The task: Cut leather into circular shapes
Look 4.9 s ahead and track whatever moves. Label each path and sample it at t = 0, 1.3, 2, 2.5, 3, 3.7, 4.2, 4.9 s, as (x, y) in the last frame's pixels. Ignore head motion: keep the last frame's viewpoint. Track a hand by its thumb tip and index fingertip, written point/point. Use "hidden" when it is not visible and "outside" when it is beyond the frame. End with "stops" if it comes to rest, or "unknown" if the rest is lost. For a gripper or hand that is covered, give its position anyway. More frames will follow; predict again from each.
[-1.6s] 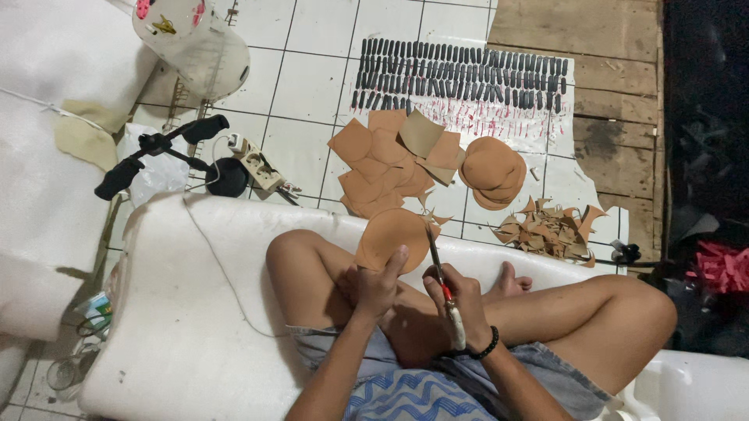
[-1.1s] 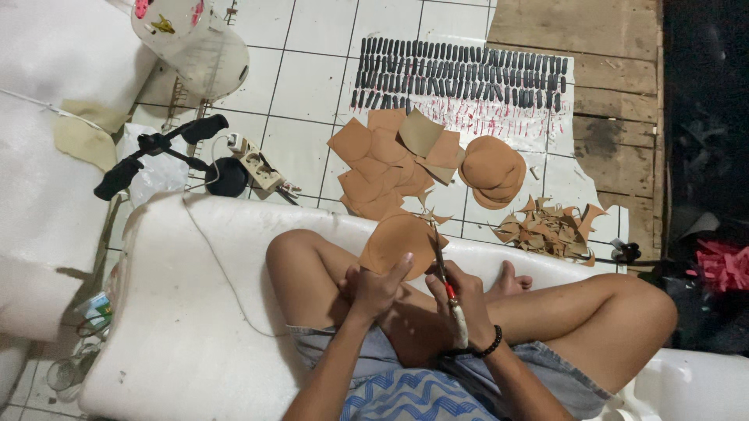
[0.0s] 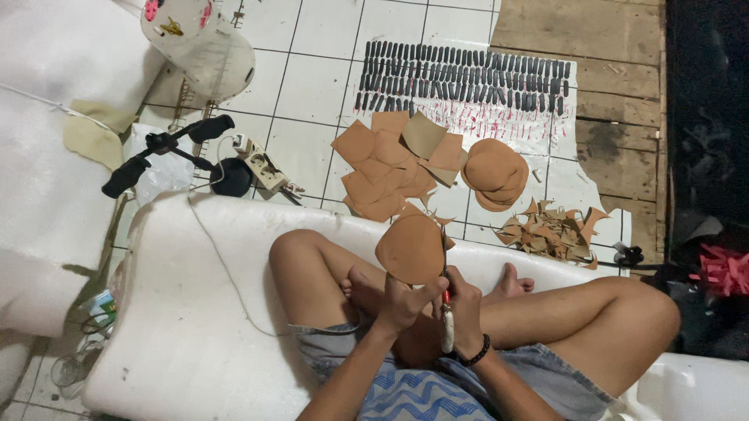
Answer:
round tan leather piece: (413, 248) (396, 243) (397, 247) (395, 247) (390, 245) (401, 245) (398, 245) (391, 242)
left hand: (444, 279)/(439, 254) (412, 257)/(406, 242) (412, 266)/(407, 250) (408, 265)/(406, 250) (398, 263)/(397, 246) (417, 259)/(419, 255) (416, 262)/(411, 246) (402, 259)/(399, 248)
right hand: (439, 286)/(440, 288) (425, 280)/(425, 285) (424, 280)/(424, 284) (426, 283)/(426, 290) (424, 287)/(426, 294) (424, 280)/(428, 290) (423, 281)/(422, 287) (422, 286)/(421, 291)

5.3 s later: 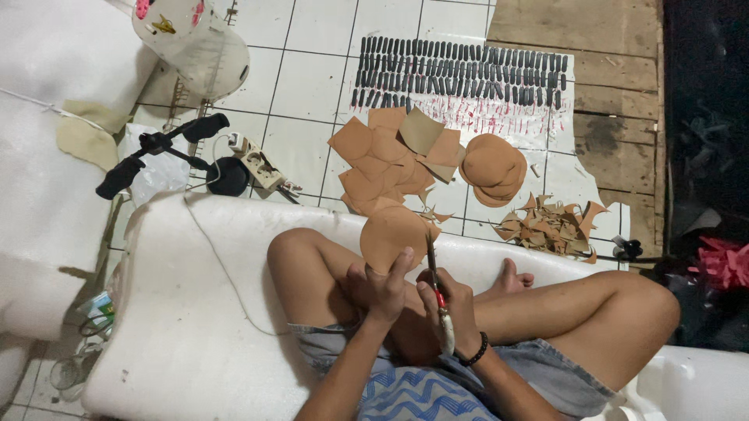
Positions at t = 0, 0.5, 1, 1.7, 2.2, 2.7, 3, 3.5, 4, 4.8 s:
left hand: (408, 251)/(406, 247) (409, 257)/(404, 250) (402, 254)/(398, 242) (408, 249)/(384, 253) (415, 257)/(361, 270) (405, 253)/(403, 246) (401, 251)/(401, 249) (399, 253)/(393, 239) (404, 263)/(380, 256) (404, 264)/(406, 256)

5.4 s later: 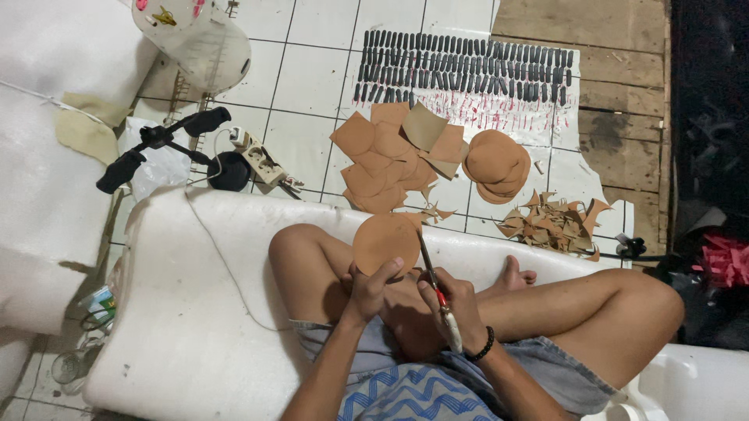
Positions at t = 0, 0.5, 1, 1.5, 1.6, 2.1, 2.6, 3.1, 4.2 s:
left hand: (397, 260)/(395, 246) (398, 246)/(393, 232) (382, 241)/(378, 229) (401, 250)/(402, 270) (402, 252)/(400, 274) (400, 253)/(401, 254) (397, 252)/(395, 249) (406, 254)/(400, 246) (400, 249)/(402, 244)

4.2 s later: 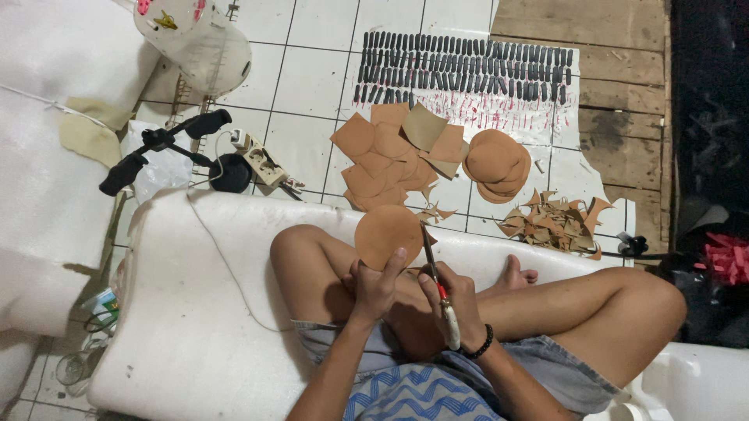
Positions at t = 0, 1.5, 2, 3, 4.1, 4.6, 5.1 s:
scissors with red and white handles: (440, 289) (454, 276) (477, 264) (519, 219) (514, 239) (482, 255) (500, 238)
round tan leather piece: (389, 237) (398, 248) (431, 245) (510, 160) stops
small bunch of leather scraps: (435, 213) (435, 213) (435, 213) (435, 213) (459, 212) (587, 197) hidden
left hand: (401, 249)/(402, 245) (408, 263)/(405, 242) (418, 261)/(421, 255) (417, 270)/(425, 264) (442, 208)/(445, 210) (567, 204)/(578, 173) (422, 175)/(422, 162)
right hand: (423, 275)/(422, 280) (438, 267)/(424, 262) (460, 254)/(467, 259) (507, 209)/(509, 207) (506, 224)/(506, 239) (494, 233)/(486, 234) (491, 223)/(488, 241)

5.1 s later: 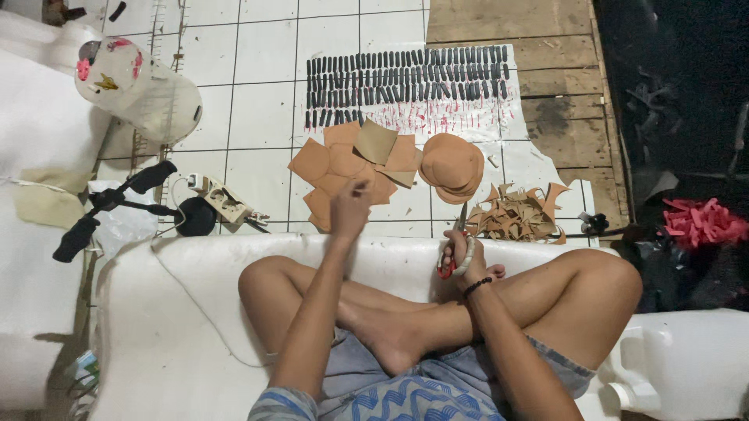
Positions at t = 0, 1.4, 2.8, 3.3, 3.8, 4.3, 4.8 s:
scissors with red and white handles: (456, 243) (448, 245) (422, 290) (420, 290) (418, 298) stops
square tan leather piece with traced circle: (324, 203) (405, 250) (376, 259) (374, 260) (367, 262) (365, 256) (370, 262)
left hand: (369, 195)/(368, 181) (389, 272)/(367, 238) (375, 258)/(378, 260) (372, 260)/(375, 259) (364, 261)/(360, 267) (345, 267)/(348, 252) (372, 270)/(373, 258)
right hand: (446, 230)/(446, 248) (456, 258)/(461, 249) (403, 287)/(404, 285) (406, 286)/(410, 293) (401, 291)/(406, 293) (400, 292)/(404, 296) (394, 292)/(398, 297)

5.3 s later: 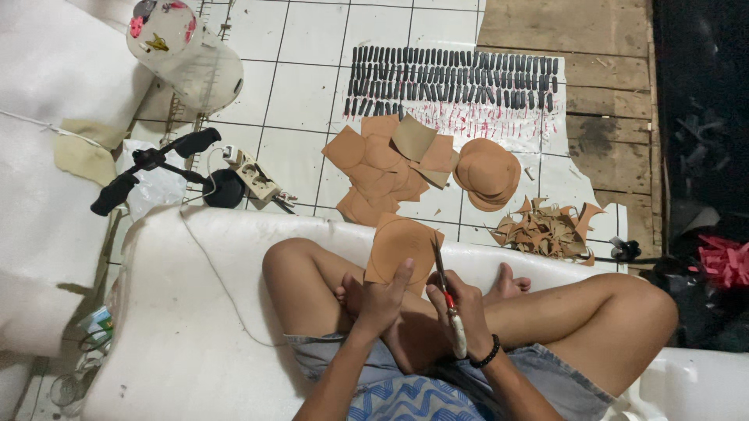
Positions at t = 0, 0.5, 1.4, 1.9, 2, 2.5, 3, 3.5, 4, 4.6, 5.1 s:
scissors with red and white handles: (447, 297) (447, 300) (449, 303) (450, 304) (450, 305) (451, 308) (452, 312) (450, 310) (451, 313) (447, 310) (436, 312)
square tan leather piece with traced circle: (403, 251) (400, 252) (398, 260) (398, 263) (397, 264) (394, 265) (392, 269) (392, 273) (390, 274) (404, 258) (393, 242)
left hand: (408, 260)/(407, 248) (403, 261)/(404, 254) (403, 270)/(408, 279) (403, 274)/(407, 274) (401, 275)/(403, 264) (397, 274)/(401, 258) (395, 278)/(398, 255) (396, 283)/(401, 261) (394, 283)/(400, 258) (385, 281)/(387, 249) (393, 252)/(390, 244)
right hand: (430, 285)/(431, 289) (430, 290)/(432, 293) (432, 293)/(433, 291) (431, 294)/(434, 297) (432, 295)/(435, 297) (433, 299)/(436, 304) (439, 304)/(440, 309) (435, 305)/(437, 308) (439, 306)/(440, 311) (433, 297)/(435, 299) (423, 301)/(423, 303)

